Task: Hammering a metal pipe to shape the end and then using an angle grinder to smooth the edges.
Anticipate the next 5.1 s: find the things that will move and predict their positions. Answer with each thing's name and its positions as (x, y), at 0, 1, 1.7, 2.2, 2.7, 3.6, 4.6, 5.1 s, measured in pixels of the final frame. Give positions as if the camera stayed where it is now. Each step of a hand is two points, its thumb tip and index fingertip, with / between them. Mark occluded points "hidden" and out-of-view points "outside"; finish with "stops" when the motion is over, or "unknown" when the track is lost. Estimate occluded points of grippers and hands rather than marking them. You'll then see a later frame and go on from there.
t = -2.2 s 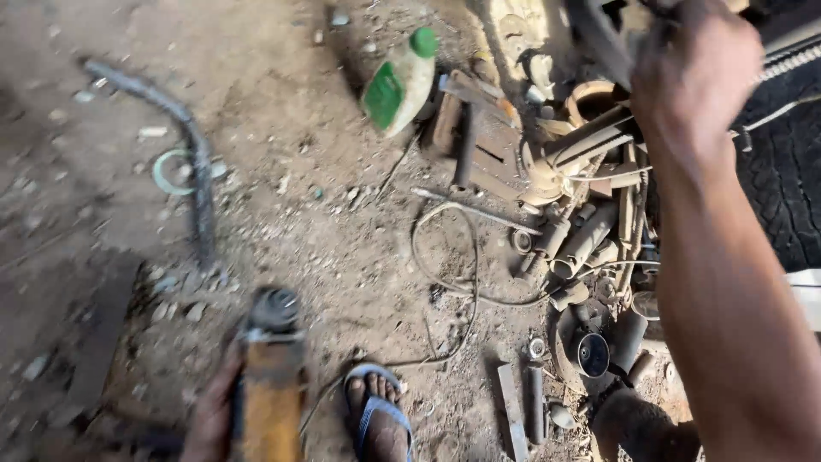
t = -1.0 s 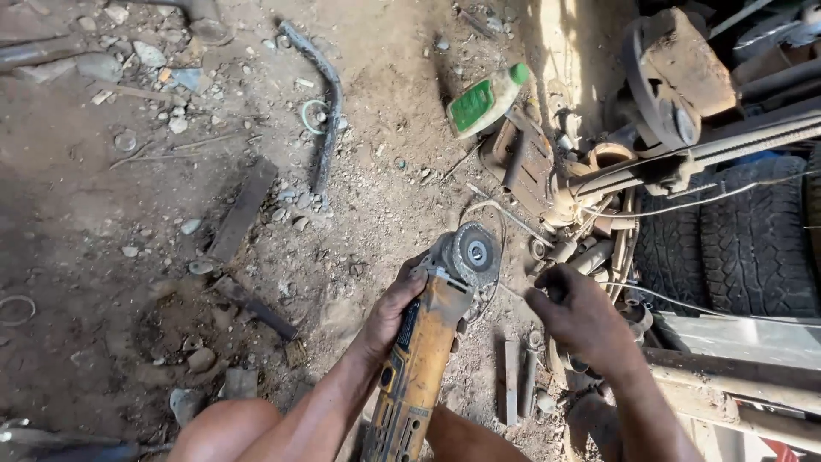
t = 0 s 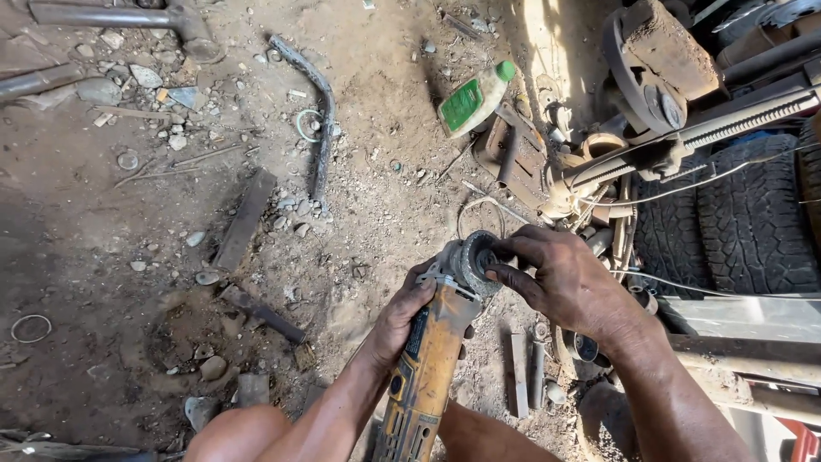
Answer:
yellow angle grinder: (428, 359) (428, 351) (425, 355) (456, 381) (503, 422) outside outside outside
steel pipe with shaped end: hidden hidden hidden outside outside outside outside (505, 451)
left hand: (436, 296)/(451, 286) (429, 284)/(438, 275) (429, 291)/(436, 283) (478, 319)/(484, 290) (522, 357)/(535, 364) outside/(461, 457) outside outside
right hand: (495, 267)/(485, 250) (492, 279)/(478, 266) (524, 297)/(522, 303) (524, 320)/(536, 305) (556, 340)/(561, 342) outside outside outside

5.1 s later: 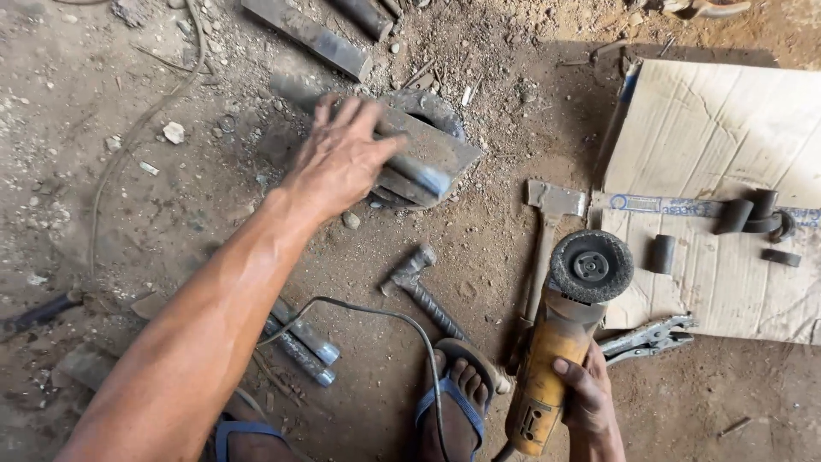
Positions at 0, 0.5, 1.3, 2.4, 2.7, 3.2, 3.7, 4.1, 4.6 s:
yellow angle grinder: (559, 344) (593, 323) (681, 269) (707, 249) (462, 312) (535, 403) (511, 394) (513, 384) (505, 390)
steel pipe with shaped end: (363, 136) (298, 155) (533, 354) (316, 216) (376, 205) (420, 213) (420, 224) (432, 224) (427, 222)
left hand: (371, 168)/(403, 147) (311, 162)/(300, 134) (566, 404)/(564, 342) (305, 217)/(297, 223) (390, 225)/(382, 229) (441, 215)/(423, 225) (438, 229)/(427, 237) stops

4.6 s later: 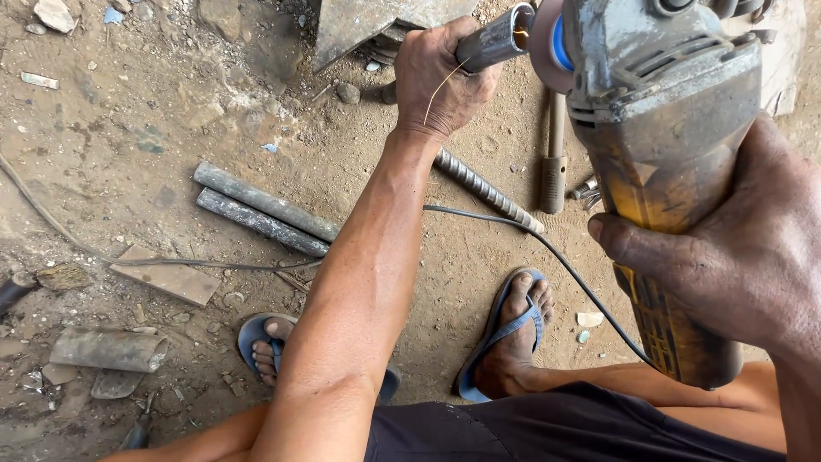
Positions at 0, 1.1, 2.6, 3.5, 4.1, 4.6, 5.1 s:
right hand: (605, 221)/(672, 139) (605, 225)/(681, 148) (609, 221)/(673, 126) (610, 221)/(677, 128) (609, 234)/(684, 153) (608, 233)/(681, 147) (617, 233)/(698, 153)

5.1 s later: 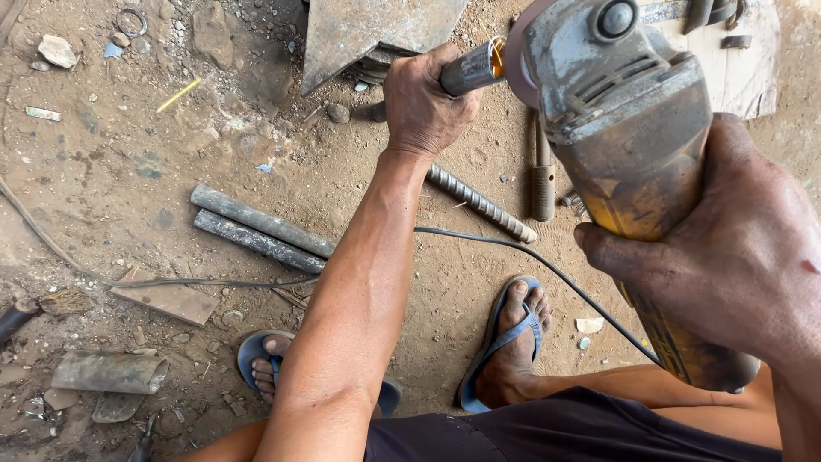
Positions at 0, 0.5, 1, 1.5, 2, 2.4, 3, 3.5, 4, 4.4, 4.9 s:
yellow angle grinder: (635, 177) (636, 179) (640, 180) (635, 190) (633, 186) (652, 177) (638, 182) (644, 185) (641, 187) (660, 182) (730, 169)
steel pipe with shaped end: (439, 83) (441, 83) (442, 84) (442, 84) (441, 86) (441, 83) (442, 84) (444, 85) (446, 87) (445, 83) (444, 52)
left hand: (470, 70)/(455, 90) (477, 66)/(462, 88) (481, 70)/(466, 91) (478, 68)/(465, 87) (469, 70)/(458, 92) (481, 70)/(466, 88) (473, 69)/(462, 91) (474, 74)/(465, 82) (476, 73)/(462, 95) (477, 66)/(467, 86) (478, 48)/(467, 63)
right hand: (594, 238)/(667, 158) (596, 239)/(665, 155) (593, 236)/(655, 149) (591, 244)/(665, 170) (588, 243)/(657, 171) (597, 238)/(668, 161) (593, 244)/(660, 161) (600, 246)/(674, 174) (598, 246)/(673, 178) (608, 245)/(684, 171) (657, 212)/(711, 129)

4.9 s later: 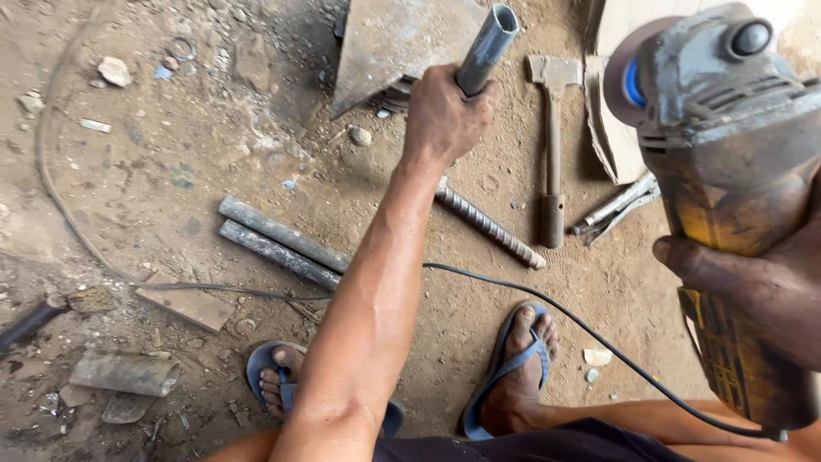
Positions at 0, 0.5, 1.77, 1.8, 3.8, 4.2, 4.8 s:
yellow angle grinder: (729, 203) (721, 209) (658, 199) (657, 199) hidden hidden (679, 200)
steel pipe with shaped end: (464, 87) (464, 88) (477, 118) (476, 118) (437, 84) (468, 82) (487, 126)
left hand: (496, 85)/(485, 98) (499, 80)/(488, 104) (514, 103)/(500, 119) (515, 103)/(499, 120) (433, 50)/(461, 29) (502, 82)/(482, 59) (521, 113)/(504, 120)
right hand: (660, 240)/(711, 166) (658, 247)/(695, 175) (612, 247)/(677, 182) (612, 248)/(676, 182) unknown

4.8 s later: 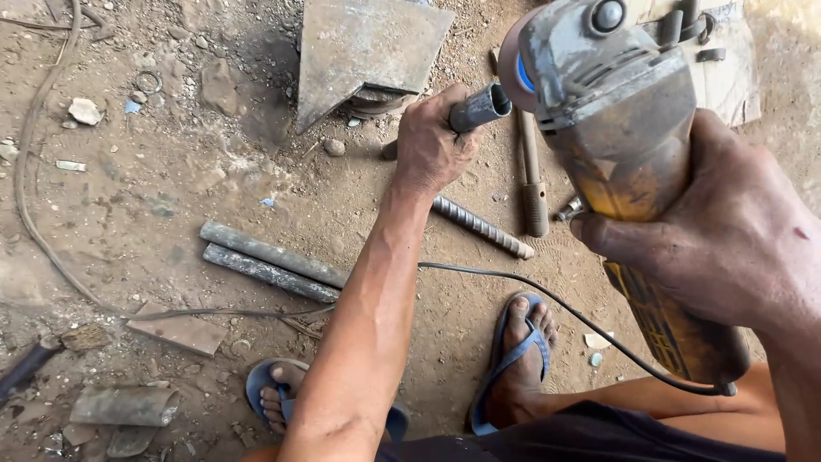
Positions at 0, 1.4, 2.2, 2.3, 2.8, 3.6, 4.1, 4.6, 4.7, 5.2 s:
yellow angle grinder: (631, 177) (612, 174) (622, 166) (635, 160) (625, 184) (618, 188) stops
right hand: (587, 227)/(636, 160) (572, 224)/(640, 167) (578, 222)/(649, 162) (587, 220)/(646, 155) (585, 234)/(648, 172) (582, 238)/(653, 181) stops

